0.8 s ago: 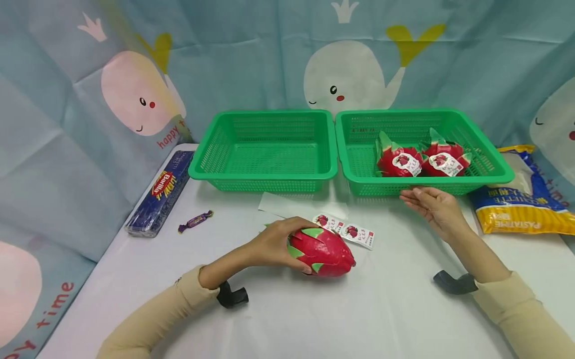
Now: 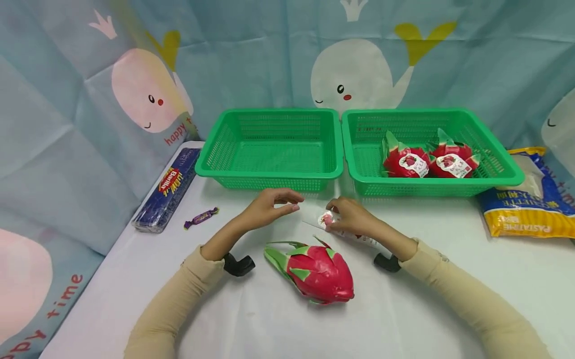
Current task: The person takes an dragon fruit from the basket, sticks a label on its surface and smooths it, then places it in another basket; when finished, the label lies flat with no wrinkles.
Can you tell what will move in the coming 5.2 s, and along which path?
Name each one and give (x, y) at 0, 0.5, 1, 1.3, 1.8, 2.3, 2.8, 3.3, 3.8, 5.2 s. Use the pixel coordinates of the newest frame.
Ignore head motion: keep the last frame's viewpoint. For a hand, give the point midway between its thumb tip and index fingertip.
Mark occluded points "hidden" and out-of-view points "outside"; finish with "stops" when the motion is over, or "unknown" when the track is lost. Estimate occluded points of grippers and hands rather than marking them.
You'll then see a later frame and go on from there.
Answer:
dragon fruit sticker label: (327, 219) (335, 213) (333, 212) (333, 212) (334, 212) (342, 202) (336, 208) (335, 214) (327, 200) (327, 267)
left hand: (297, 207) (306, 200) (304, 197) (305, 199) (305, 199) (298, 196) (319, 199) (319, 204) (311, 197) (307, 273)
right hand: (322, 221) (323, 205) (322, 205) (322, 205) (326, 208) (339, 195) (329, 200) (327, 207) (339, 192) (334, 256)

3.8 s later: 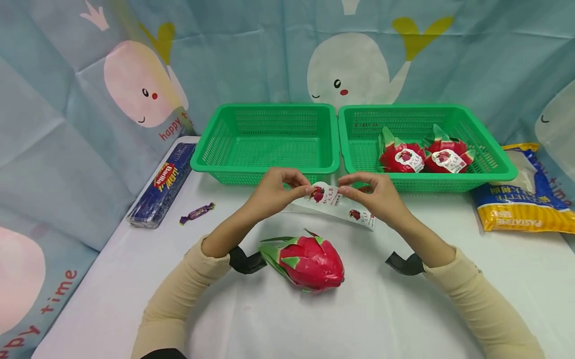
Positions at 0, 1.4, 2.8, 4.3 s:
dragon fruit sticker label: (323, 195) (323, 262) (316, 268) (307, 264)
left hand: (307, 193) (303, 268) (302, 268) (242, 172)
right hand: (336, 187) (330, 252) (324, 275) (291, 257)

